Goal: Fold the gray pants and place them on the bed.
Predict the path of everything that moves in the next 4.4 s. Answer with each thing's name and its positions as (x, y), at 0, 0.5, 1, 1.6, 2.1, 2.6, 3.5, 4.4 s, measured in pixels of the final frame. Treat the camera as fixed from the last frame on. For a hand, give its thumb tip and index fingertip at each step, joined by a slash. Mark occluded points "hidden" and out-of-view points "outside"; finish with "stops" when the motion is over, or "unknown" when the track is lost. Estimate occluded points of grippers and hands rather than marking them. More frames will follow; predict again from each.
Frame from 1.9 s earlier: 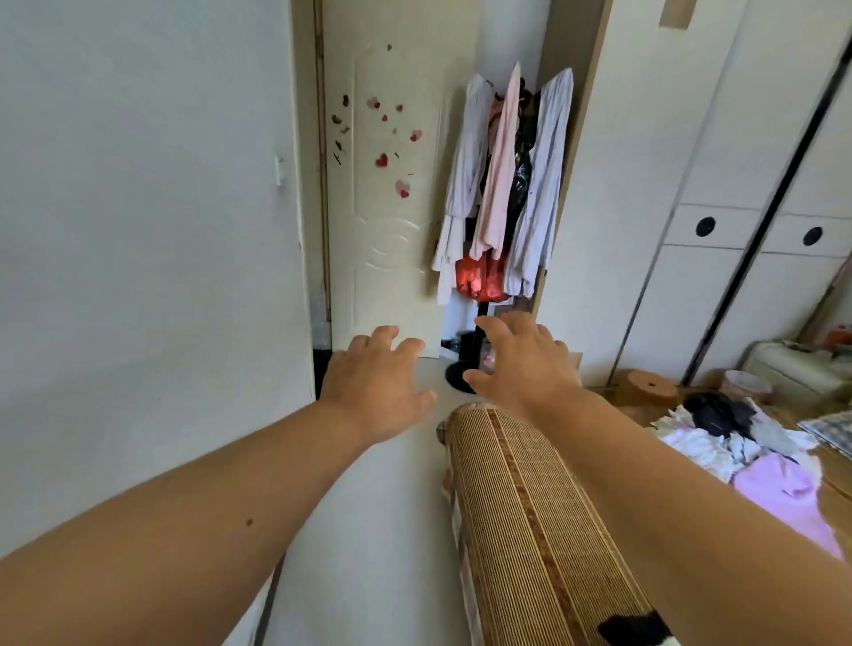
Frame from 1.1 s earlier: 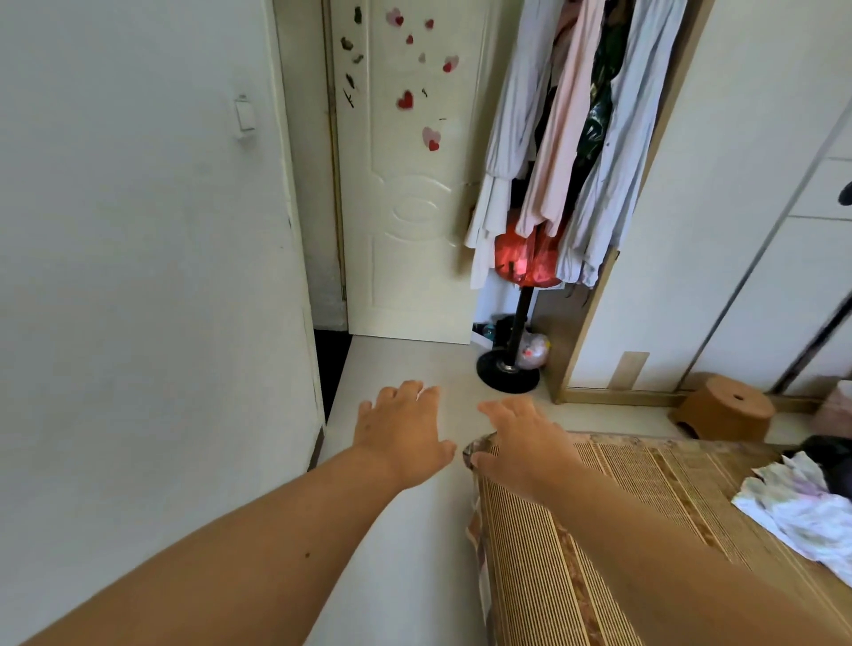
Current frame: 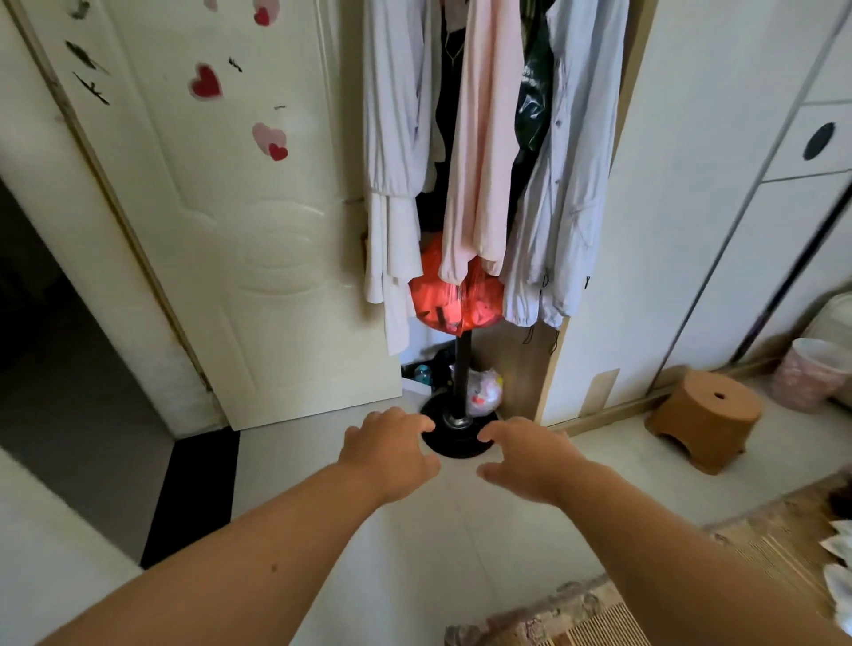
left hand: (438, 453)/(433, 419) (500, 343)/(504, 333) (611, 327)/(623, 322) (822, 286)/(835, 285) outside outside outside outside
right hand: (476, 463)/(476, 429) (518, 355)/(522, 343) (629, 336)/(645, 323) (830, 301)/outside outside outside outside outside

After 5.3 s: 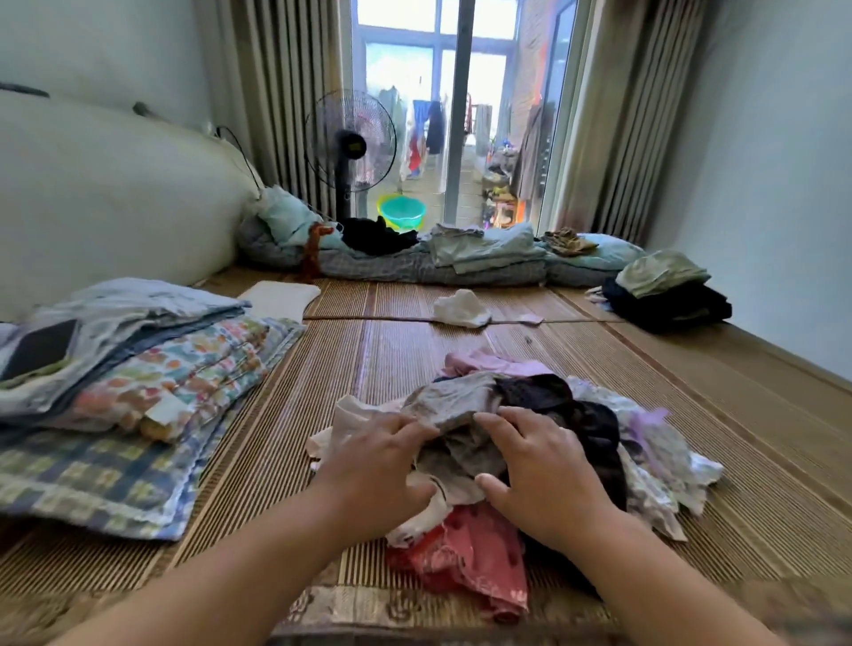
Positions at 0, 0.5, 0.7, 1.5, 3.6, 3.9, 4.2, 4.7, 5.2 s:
gray floral pants: (455, 420) (455, 420) (452, 434) (543, 438) (505, 328) (452, 390) (424, 386) (397, 440) (390, 436)
black dotted pants: (575, 426) (575, 426) (574, 455) (666, 467) (681, 355) stops
pile of mixed clothes: (513, 459) (513, 459) (507, 471) (583, 469) (567, 398) stops
left hand: (437, 480)/(441, 420) (440, 497)/(438, 437) (440, 473)/(407, 403) (547, 488)/(526, 431) (501, 521)/(501, 501) (345, 379)/(345, 390) (333, 298)/(343, 308) (391, 290)/(394, 301) (397, 300)/(380, 276)
right hand: (471, 474)/(473, 405) (477, 463)/(494, 400) (453, 498)/(480, 420) (553, 507)/(570, 458) unknown

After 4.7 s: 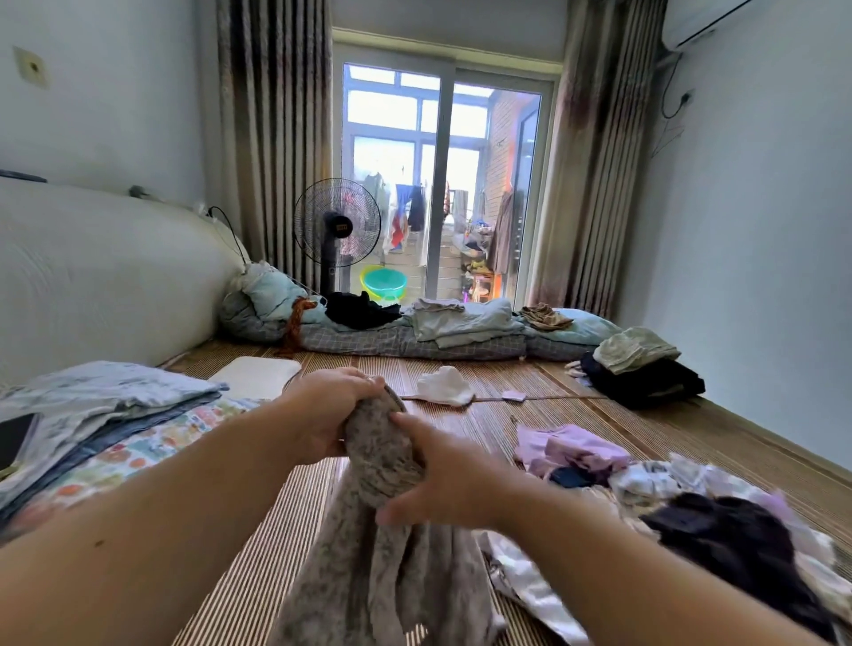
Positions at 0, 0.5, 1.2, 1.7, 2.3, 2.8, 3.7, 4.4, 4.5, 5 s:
gray floral pants: (386, 546) (375, 543) (411, 472) (464, 536) (391, 426) (448, 453) (424, 452) (456, 472) (454, 469) (440, 446)
left hand: (382, 383)/(385, 393) (389, 399)/(372, 371) (366, 408)/(369, 396) (420, 438)/(413, 443) (351, 255)/(348, 263) (355, 288)/(372, 291) (363, 297)/(370, 293) (471, 252)/(474, 272) (499, 244)/(495, 280) (402, 322)/(407, 318)
right hand: (380, 515)/(386, 415) (415, 380)/(402, 363) (452, 290)/(453, 309) (456, 347)/(478, 334) (504, 252)/(514, 263) (500, 277)/(514, 270) (473, 288)/(464, 283) (436, 264)/(441, 287) (438, 287)/(441, 290) (459, 296)/(444, 297)

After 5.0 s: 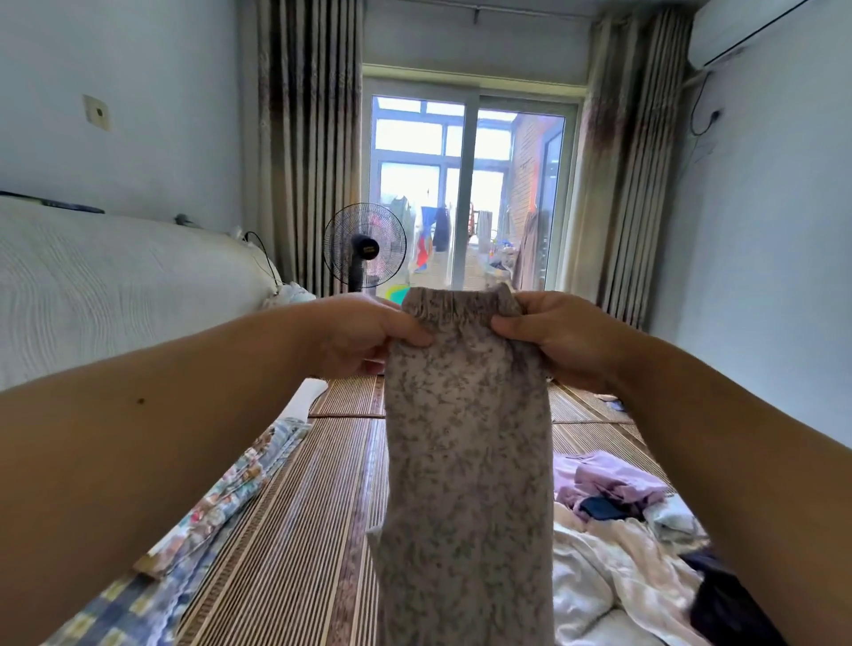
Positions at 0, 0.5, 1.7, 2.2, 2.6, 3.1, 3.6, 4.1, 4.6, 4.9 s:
gray floral pants: (466, 473) (445, 489) (404, 592) (402, 616) outside (405, 643) outside (392, 629) (389, 641) (359, 569)
left hand: (428, 347)/(432, 344) (417, 363)/(417, 368) outside outside outside outside/(397, 623) outside (328, 552)/(329, 554) outside/(390, 596) (340, 590)/(353, 537)
right hand: (485, 323)/(469, 324) (460, 365)/(453, 364) outside outside outside/(421, 623) outside/(393, 616) outside (442, 550)/(445, 533) outside/(394, 603) (371, 590)/(362, 537)

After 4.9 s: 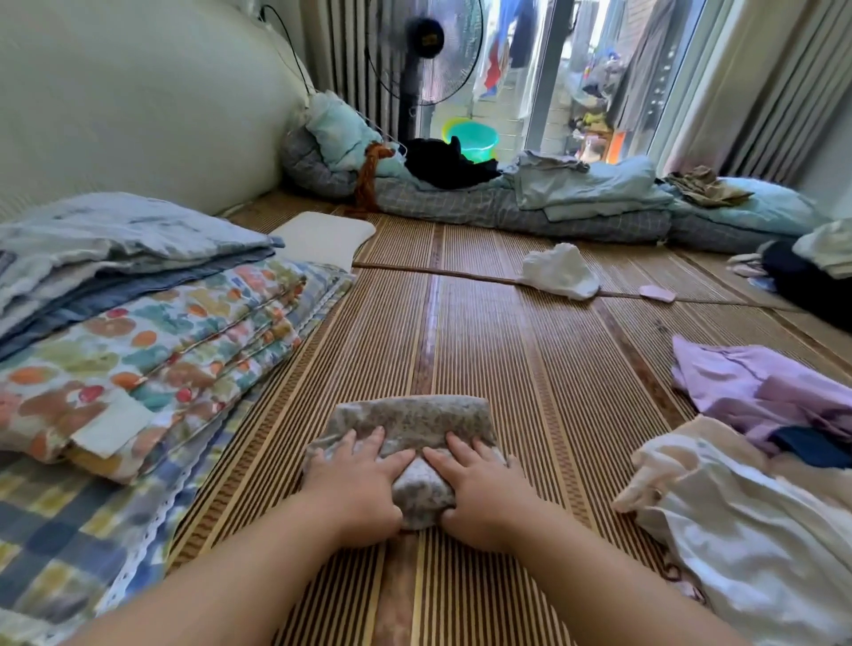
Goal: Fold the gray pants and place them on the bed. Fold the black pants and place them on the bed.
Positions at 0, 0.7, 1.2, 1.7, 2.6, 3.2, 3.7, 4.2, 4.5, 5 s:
gray floral pants: (413, 446) (366, 386) stops
black dotted pants: outside outside outside outside (592, 509) (656, 564) outside (588, 644) (583, 589) (597, 544)
left hand: (395, 504)/(412, 433) (461, 470)/(473, 381) outside outside (547, 358)/(545, 388) outside (627, 481)/(585, 513) (465, 338)/(511, 358) (531, 366)/(488, 338) unknown
right hand: (437, 506)/(424, 434) (501, 465)/(493, 373) outside outside outside outside (803, 514)/(737, 459) outside/(686, 582) outside unknown

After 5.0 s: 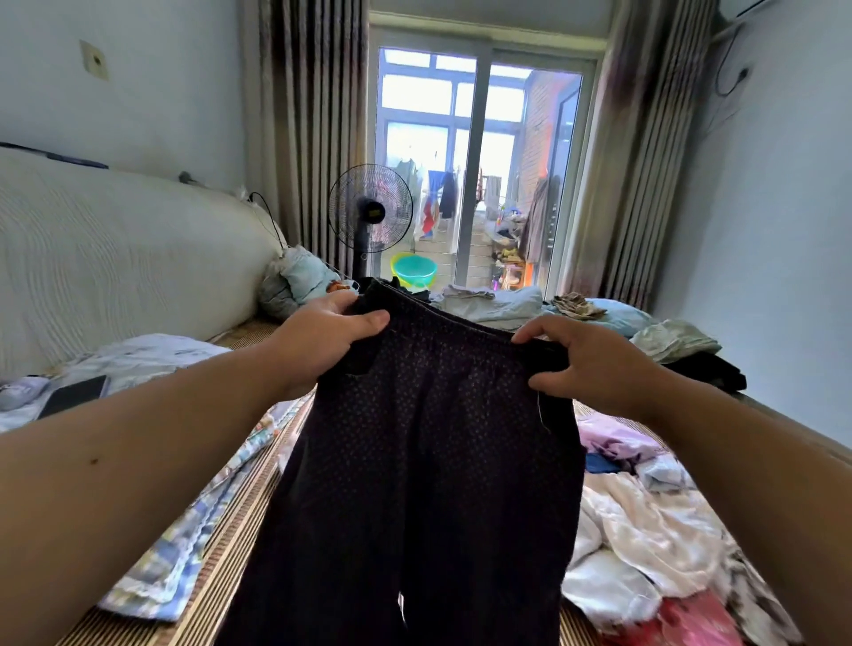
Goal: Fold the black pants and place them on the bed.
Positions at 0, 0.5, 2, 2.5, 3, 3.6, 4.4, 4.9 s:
black dotted pants: (426, 473) (461, 449) (421, 458) (449, 407) (422, 583) (418, 577) (423, 584) (418, 558)
left hand: (388, 318)/(392, 315) (398, 313)/(387, 315) (423, 339)/(423, 339) (432, 405)/(424, 411) outside outside/(421, 598) (371, 630)/(389, 643) (386, 520)/(366, 511)
right hand: (529, 384)/(512, 349) (512, 315)/(517, 316) (460, 340)/(468, 328) (481, 399)/(484, 378) outside (445, 638)/(442, 581) (497, 633)/(492, 634) (440, 539)/(472, 499)

